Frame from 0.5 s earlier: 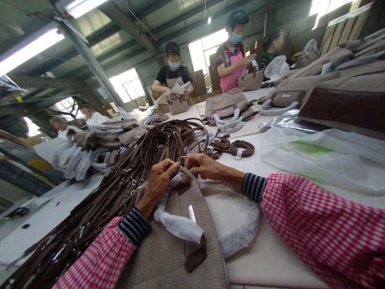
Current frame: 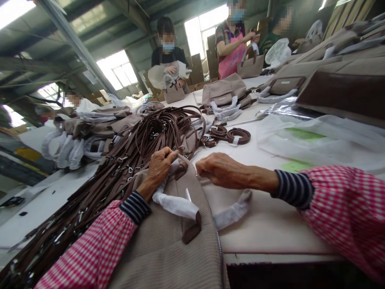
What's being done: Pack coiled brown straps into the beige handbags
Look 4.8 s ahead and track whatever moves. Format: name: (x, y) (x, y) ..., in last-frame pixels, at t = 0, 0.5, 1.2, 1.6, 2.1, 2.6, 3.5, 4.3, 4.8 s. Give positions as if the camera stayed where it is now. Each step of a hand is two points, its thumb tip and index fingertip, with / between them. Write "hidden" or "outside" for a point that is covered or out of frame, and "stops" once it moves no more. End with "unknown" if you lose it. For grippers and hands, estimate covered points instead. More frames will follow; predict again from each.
beige handbag with wrapped handles: (173, 229) (171, 239) (167, 216) (201, 210) (200, 201) (197, 209) (193, 225) (184, 226) (183, 226)
small green sticker: hidden hidden hidden hidden hidden (307, 166) (206, 169) (202, 175) hidden
left hand: (177, 152)/(173, 161) (203, 196)/(211, 189) (200, 186)/(198, 203) (230, 186)/(220, 193) (207, 198)/(205, 206) unknown
right hand: (207, 174)/(206, 179) (220, 214)/(224, 219) (209, 204)/(195, 200) unknown

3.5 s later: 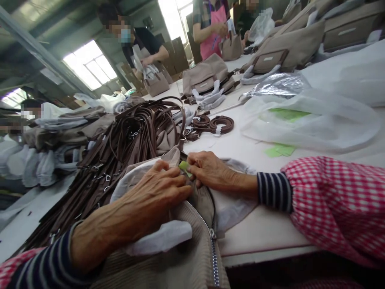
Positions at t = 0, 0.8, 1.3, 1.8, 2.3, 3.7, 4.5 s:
beige handbag with wrapped handles: (171, 233) (164, 234) (163, 234) (163, 235) (163, 234) (163, 230) (159, 234)
left hand: (169, 200)/(183, 204) (177, 200)/(177, 200) (167, 194)/(175, 177) (173, 198)/(174, 190) (169, 195)/(167, 193) (165, 186)/(165, 190) (164, 195)/(172, 194)
right hand: (189, 169)/(191, 174) (190, 176)/(188, 176) (195, 180)/(183, 184) (184, 171)/(182, 173) unknown

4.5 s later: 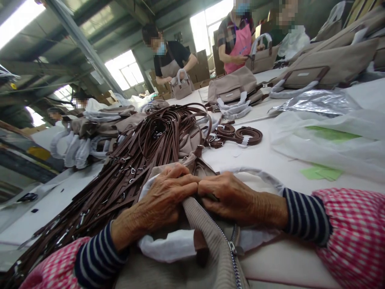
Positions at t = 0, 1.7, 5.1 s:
beige handbag with wrapped handles: (183, 237) (185, 235) (194, 216)
left hand: (189, 198)/(197, 198) (197, 197)/(197, 196) (192, 199)/(194, 203)

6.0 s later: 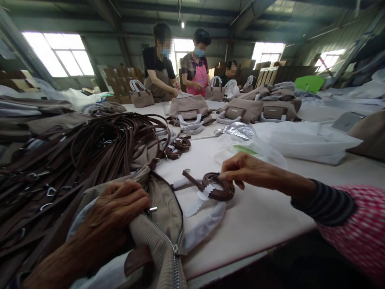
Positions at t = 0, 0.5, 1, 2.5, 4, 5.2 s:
beige handbag with wrapped handles: (132, 237) (134, 241) (136, 242) (129, 265) (127, 279) (140, 203)
coiled brown strap: (217, 186) (221, 188) (219, 187) (209, 188) (195, 210) (198, 187)
left hand: (143, 212)/(149, 211) (144, 214)/(147, 214) (141, 214)/(146, 216) (148, 207)/(144, 208) (145, 201)/(137, 211) unknown
right hand: (222, 180)/(229, 185) (208, 178)/(214, 172) (195, 176)/(198, 174) (173, 201)/(170, 206) (179, 205)/(180, 208) (167, 213)/(171, 208)

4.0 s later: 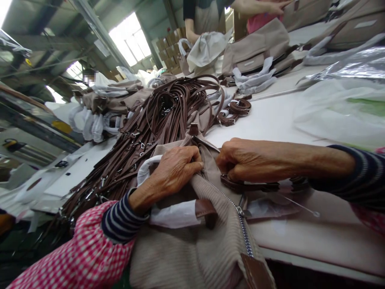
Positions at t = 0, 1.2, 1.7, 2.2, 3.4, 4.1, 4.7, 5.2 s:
beige handbag with wrapped handles: (192, 217) (197, 163) (196, 158) (197, 175) (191, 198) (193, 202) (195, 204) (197, 203)
coiled brown strap: (262, 183) (272, 156) stops
right hand: (238, 173)/(241, 177) (223, 177)/(228, 174) (228, 170)/(231, 165) (211, 146)/(214, 146) (199, 164)/(202, 169) (205, 169)/(208, 177) (207, 169)/(208, 174) (209, 162)/(210, 165)

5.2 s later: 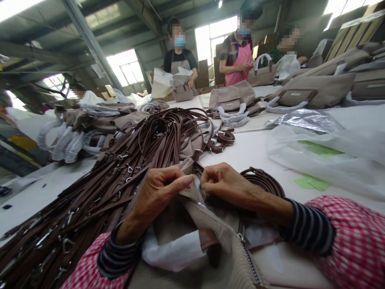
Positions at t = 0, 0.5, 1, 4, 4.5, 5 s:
beige handbag with wrapped handles: (196, 237) (194, 231) (198, 226) hidden hidden (204, 213)
left hand: (195, 177)/(186, 192) (204, 183)/(204, 183) (214, 168)/(213, 174) unknown
right hand: (204, 190)/(206, 192) (212, 182)/(214, 183) (210, 187)/(207, 180) unknown

